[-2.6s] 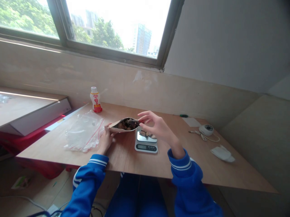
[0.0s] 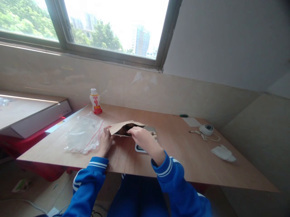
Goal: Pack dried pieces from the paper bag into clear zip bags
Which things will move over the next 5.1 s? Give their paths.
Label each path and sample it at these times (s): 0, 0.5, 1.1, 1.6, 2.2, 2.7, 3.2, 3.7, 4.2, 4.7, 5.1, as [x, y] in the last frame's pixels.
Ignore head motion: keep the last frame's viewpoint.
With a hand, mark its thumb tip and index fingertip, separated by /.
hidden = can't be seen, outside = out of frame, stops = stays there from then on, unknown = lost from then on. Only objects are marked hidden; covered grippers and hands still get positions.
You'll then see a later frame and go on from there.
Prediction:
brown paper bag with red label: [123, 128] [124, 131] [122, 128] [124, 128] [123, 128] [122, 129] [121, 129] [121, 123] [121, 119] stops
dark curved dried piece: [142, 138] [142, 138] [142, 138] [142, 138] [142, 138] [142, 138] [142, 138] [142, 138] [143, 138] [157, 139] [168, 144]
right hand: [133, 132]/[126, 133] [133, 136]/[129, 134] [135, 128]/[133, 131] [142, 126]/[139, 127] [121, 133]/[116, 132] [126, 133]/[118, 129] [128, 133]/[124, 135] [153, 119]/[156, 120] [144, 139]/[145, 138] [157, 142]/[155, 143] [169, 145]/[169, 148]

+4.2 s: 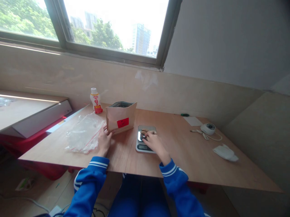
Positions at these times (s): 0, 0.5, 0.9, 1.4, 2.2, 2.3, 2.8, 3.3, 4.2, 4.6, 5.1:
dark curved dried piece: [144, 138] [157, 138] [169, 144] [173, 148] [173, 148] [172, 148] [171, 145] [174, 146] [179, 148] [186, 155] [187, 156]
right hand: [144, 139]/[145, 137] [158, 141]/[156, 143] [170, 145]/[170, 147] [146, 135]/[144, 133] [156, 137]/[154, 135] [162, 139]/[159, 137] [171, 148]/[170, 144] [174, 149]/[173, 146] [178, 152]/[177, 149] [184, 157]/[184, 153] [141, 146]/[138, 145]

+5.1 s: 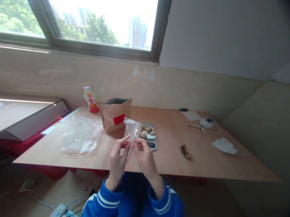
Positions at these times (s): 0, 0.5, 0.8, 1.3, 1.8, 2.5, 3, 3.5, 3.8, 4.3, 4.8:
clear zip bag: [132, 133] [132, 128] [126, 130] [126, 133] [126, 134] stops
pale round dried piece: [144, 134] [144, 134] [144, 134] [144, 128] [129, 139] [129, 140] [128, 141] [127, 142] [127, 142] [127, 142] hidden
pale and brown dried piece: [152, 133] hidden hidden hidden hidden [147, 122] [130, 137] [126, 133] [126, 133] [126, 133] hidden
long brown dried piece: [141, 130] [141, 130] [141, 130] [141, 130] [141, 130] [141, 130] [141, 130] [141, 130] [141, 130] [136, 123] [127, 137]
left hand: [129, 144]/[130, 136] [125, 135]/[126, 134] [124, 135]/[124, 136] [121, 134]/[120, 136] [118, 134]/[118, 137] [117, 134]/[118, 137] [116, 134]/[118, 137] [114, 133]/[116, 136] stops
right hand: [135, 144]/[134, 143] [146, 138]/[146, 132] [144, 136]/[144, 131] [144, 131]/[146, 128] [144, 128]/[144, 123] [144, 126]/[147, 123] [144, 128]/[141, 126] [144, 131]/[143, 127] [145, 131]/[144, 129] [142, 124]/[140, 122] [131, 139]/[133, 131]

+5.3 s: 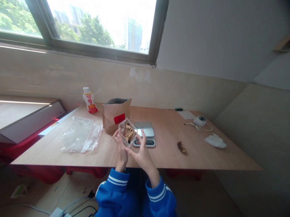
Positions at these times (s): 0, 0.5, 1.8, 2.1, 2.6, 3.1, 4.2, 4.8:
clear zip bag: [128, 133] [141, 139] [144, 147] [146, 148] [146, 148] [145, 146] [143, 148] [142, 149]
left hand: [119, 136]/[120, 130] [130, 136]/[127, 128] [131, 138]/[132, 139] [131, 139]/[133, 139] [133, 139]/[133, 139] [131, 140]/[131, 140] [132, 141]/[132, 142] [130, 141]/[129, 143]
right hand: [127, 149]/[141, 130] [155, 140]/[151, 139] [162, 140]/[157, 140] [164, 140]/[160, 139] [165, 140]/[161, 139] [163, 140]/[160, 139] [159, 142]/[156, 141] [159, 143]/[157, 142]

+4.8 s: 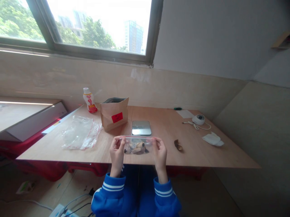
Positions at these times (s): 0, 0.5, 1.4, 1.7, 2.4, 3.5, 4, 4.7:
left hand: [125, 138]/[125, 140] [125, 138]/[124, 139] [130, 140]/[130, 138] [128, 140]/[129, 138] [131, 140]/[131, 138] [132, 140]/[133, 141] stops

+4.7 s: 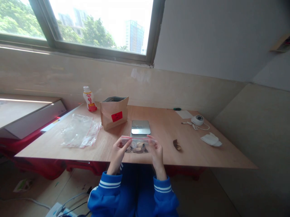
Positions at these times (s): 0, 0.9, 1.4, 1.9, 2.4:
right hand: [149, 140]/[147, 137] [146, 141]/[144, 140] [147, 141]/[145, 141] [144, 141]/[142, 139] [144, 141]/[142, 141]

